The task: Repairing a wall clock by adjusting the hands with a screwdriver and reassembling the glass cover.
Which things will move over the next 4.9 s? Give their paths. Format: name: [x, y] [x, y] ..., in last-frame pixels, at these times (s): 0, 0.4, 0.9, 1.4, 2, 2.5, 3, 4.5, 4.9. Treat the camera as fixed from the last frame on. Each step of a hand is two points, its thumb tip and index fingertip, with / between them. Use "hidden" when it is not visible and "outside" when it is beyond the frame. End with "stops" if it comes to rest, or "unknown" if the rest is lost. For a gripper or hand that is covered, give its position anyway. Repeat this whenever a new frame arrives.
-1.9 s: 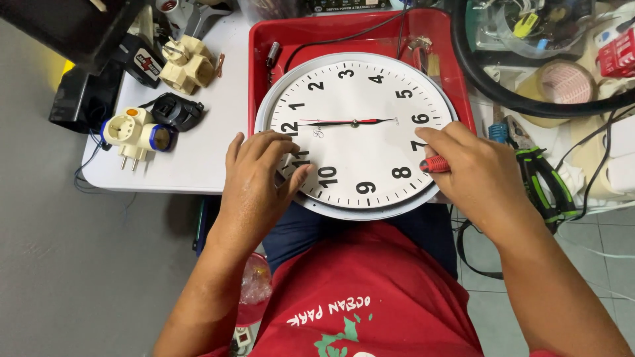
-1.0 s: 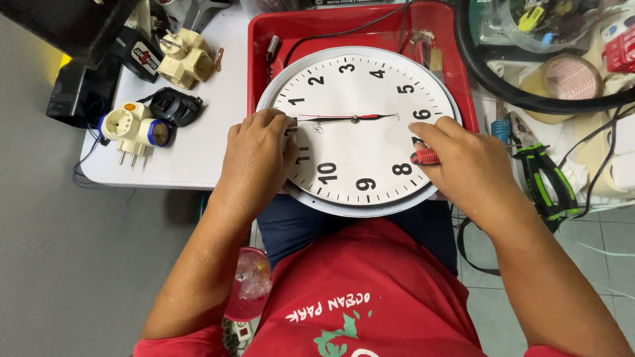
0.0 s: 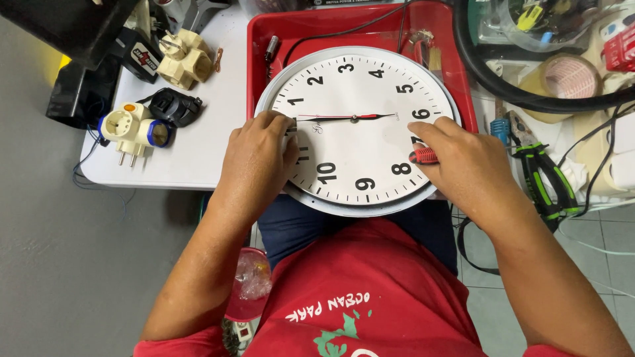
red and black screwdriver: [426, 156] [426, 156] [426, 156] [428, 158] [401, 161] [391, 164] [372, 158] [343, 165] [345, 164]
left hand: [289, 142]/[290, 127] [292, 144]/[291, 128] [292, 143]/[291, 128] [291, 143]/[291, 129] [299, 138]/[296, 121] [304, 136]/[301, 131] [353, 109]/[356, 112] stops
right hand: [425, 161]/[413, 126] [424, 162]/[413, 126] [425, 162]/[414, 127] [423, 164]/[413, 125] [396, 169]/[390, 153] [375, 164]/[371, 152] [366, 169]/[367, 150] [338, 175]/[331, 146] [339, 175]/[334, 147]

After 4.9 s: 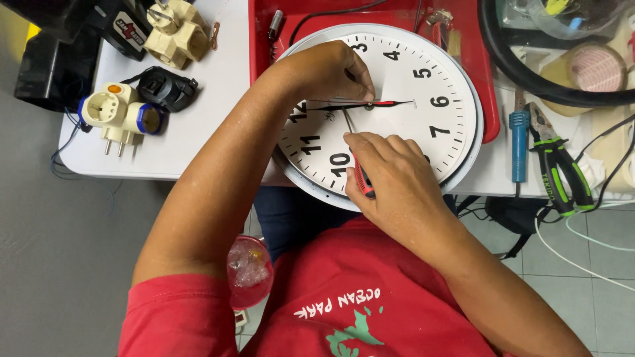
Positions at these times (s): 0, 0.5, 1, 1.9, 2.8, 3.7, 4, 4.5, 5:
red and black screwdriver: [357, 159] [364, 159] [365, 159] [366, 159] [518, 193] [508, 203] [504, 200] [499, 200] [507, 204]
left hand: [367, 97]/[371, 101] [366, 99]/[371, 102] [368, 101]/[372, 103] [365, 100]/[372, 102] [302, 170]/[296, 149] [286, 129]/[275, 114] [280, 146]/[267, 132] [283, 154]/[270, 140] [292, 178]/[284, 165]
right hand: [351, 170]/[346, 139] [356, 169]/[352, 137] [359, 170]/[355, 138] [359, 169]/[356, 138] [472, 212]/[488, 194] [471, 216]/[485, 201] [468, 216]/[482, 201] [462, 214]/[478, 201] [476, 219]/[505, 195]

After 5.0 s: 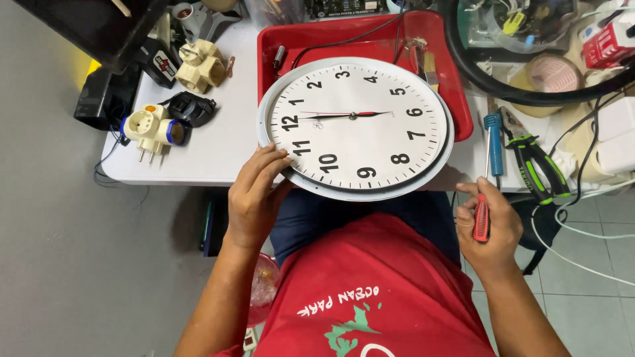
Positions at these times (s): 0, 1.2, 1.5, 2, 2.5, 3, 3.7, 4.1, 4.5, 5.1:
red and black screwdriver: [484, 190] [426, 131] [427, 131] [401, 132] [390, 139] [383, 146] [350, 148] [349, 147] [344, 152] [362, 148]
left hand: [294, 173]/[287, 160] [293, 127]/[307, 114] [293, 128]/[309, 113] [330, 128]/[342, 113] [317, 131]/[325, 110] [341, 101]/[345, 105] [363, 116]/[352, 109] stops
right hand: [460, 208]/[482, 183] [409, 147]/[409, 120] [409, 146]/[410, 121] [391, 150]/[394, 120] [386, 151]/[381, 128] [378, 159]/[365, 142] [349, 172]/[340, 156] [349, 172]/[339, 155] [341, 168]/[335, 135] [357, 162]/[354, 139]

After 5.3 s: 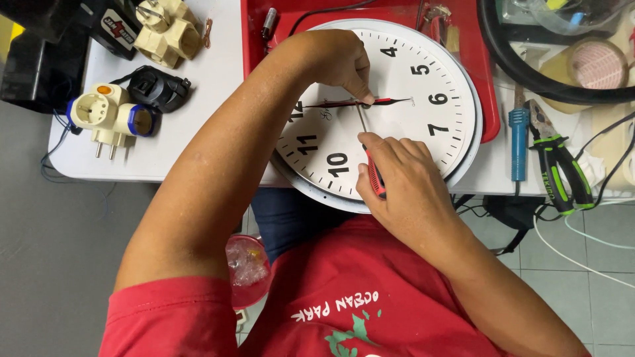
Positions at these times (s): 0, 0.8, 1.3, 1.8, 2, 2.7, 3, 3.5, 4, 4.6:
red and black screwdriver: [369, 150] [371, 150] [371, 150] [372, 150] [372, 151] [374, 151] [382, 147] [381, 149] [416, 106] [391, 85]
left hand: [372, 106]/[357, 92] [372, 106]/[356, 94] [372, 106]/[357, 93] [372, 105]/[355, 92] [373, 103]/[355, 88] [318, 114]/[318, 102] [335, 112]/[343, 98] [345, 102]/[344, 105] [346, 95]/[347, 101] [301, 114]/[305, 109]
right hand: [362, 168]/[360, 139] [365, 168]/[364, 138] [365, 166]/[364, 137] [367, 168]/[365, 139] [367, 168]/[366, 139] [371, 169]/[365, 141] [379, 166]/[374, 134] [377, 167]/[371, 134] [392, 136]/[389, 113] [394, 113]/[369, 90]

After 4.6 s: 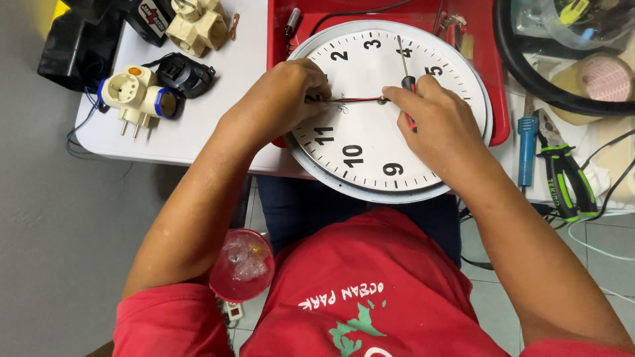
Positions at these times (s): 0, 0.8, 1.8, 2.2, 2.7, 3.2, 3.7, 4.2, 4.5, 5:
red and black screwdriver: [409, 84] [404, 88] [390, 150] [391, 154] [391, 149] [393, 143] stops
left hand: [319, 108]/[323, 104] [325, 97]/[325, 98] [386, 101]/[366, 87] [387, 104]/[366, 91] stops
right hand: [409, 112]/[387, 88] [407, 113]/[383, 96] [385, 167]/[373, 151] [382, 167]/[379, 147] [384, 163]/[374, 139] [386, 163]/[371, 144] stops

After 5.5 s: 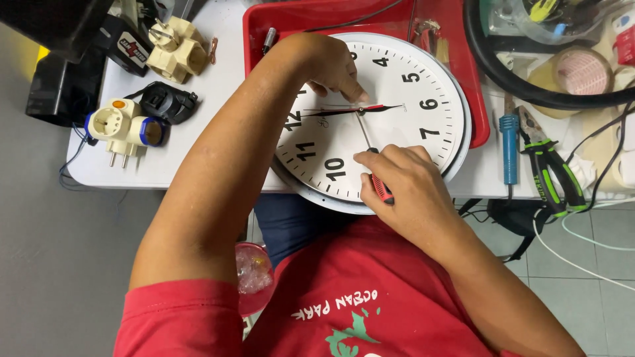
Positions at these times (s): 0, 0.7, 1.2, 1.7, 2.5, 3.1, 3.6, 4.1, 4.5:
right hand: [364, 175]/[355, 160] [364, 171]/[353, 147] [367, 170]/[356, 143] stops

